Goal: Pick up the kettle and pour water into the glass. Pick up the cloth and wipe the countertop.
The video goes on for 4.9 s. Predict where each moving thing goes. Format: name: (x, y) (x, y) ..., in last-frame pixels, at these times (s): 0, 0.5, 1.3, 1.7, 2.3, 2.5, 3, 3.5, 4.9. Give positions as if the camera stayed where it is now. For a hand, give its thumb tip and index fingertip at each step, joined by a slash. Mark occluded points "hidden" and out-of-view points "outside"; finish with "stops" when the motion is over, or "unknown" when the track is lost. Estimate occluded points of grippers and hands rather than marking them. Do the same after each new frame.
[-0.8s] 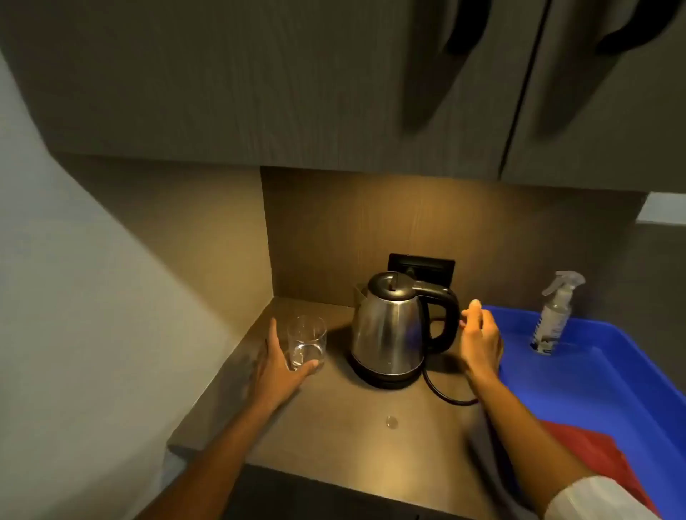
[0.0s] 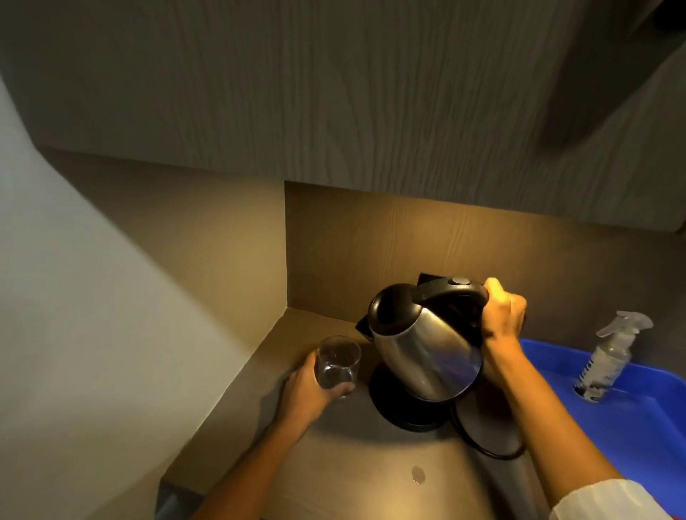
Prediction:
stainless steel electric kettle: (426, 343) (420, 333) (408, 319) (405, 315) (413, 338) (424, 341) (420, 358) stops
red cloth: outside outside outside outside outside outside outside outside (429, 486)
left hand: (356, 388)/(326, 354) (355, 386)/(328, 355) (355, 385)/(330, 351) (355, 388)/(331, 352) (356, 387)/(331, 354) (356, 385)/(326, 346) (355, 387)/(325, 346) (370, 405)/(365, 386) (341, 404)/(343, 403)
right hand: (487, 284)/(475, 308) (443, 250)/(448, 281) (407, 232)/(421, 267) (398, 232)/(412, 265) (442, 259)/(443, 292) (479, 274)/(470, 302) (500, 339)/(489, 347) (520, 377)/(517, 377) (440, 433)/(442, 410)

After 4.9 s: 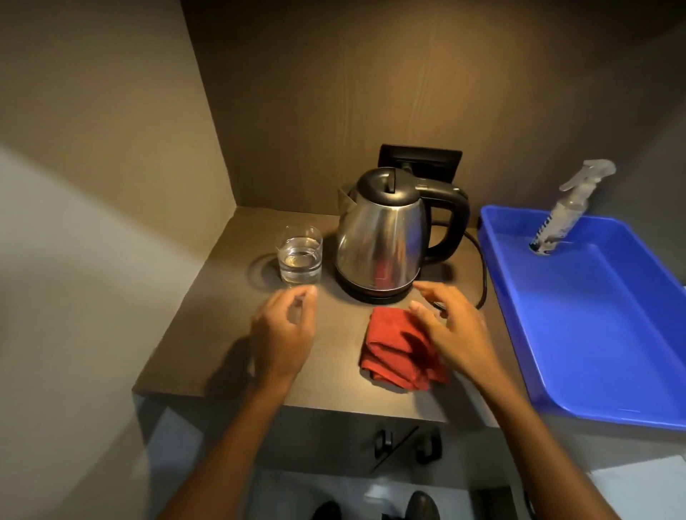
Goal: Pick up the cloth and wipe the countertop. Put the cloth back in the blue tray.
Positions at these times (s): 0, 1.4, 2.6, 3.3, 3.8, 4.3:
clear drinking glass: (300, 256) (252, 240) (290, 253) (294, 270) stops
red cloth: (402, 347) (306, 283) (356, 332) (369, 350) (543, 321) (641, 376)
left hand: (308, 291)/(311, 291) (279, 252)/(235, 222) (320, 264)/(275, 240) (320, 285)/(301, 263) (506, 301)/(494, 289) (620, 355)/(603, 349)
right hand: (410, 302)/(412, 282) (276, 286)/(295, 255) (337, 352)/(343, 308) (368, 339)/(381, 319) (539, 284)/(548, 271) (646, 358)/(625, 345)

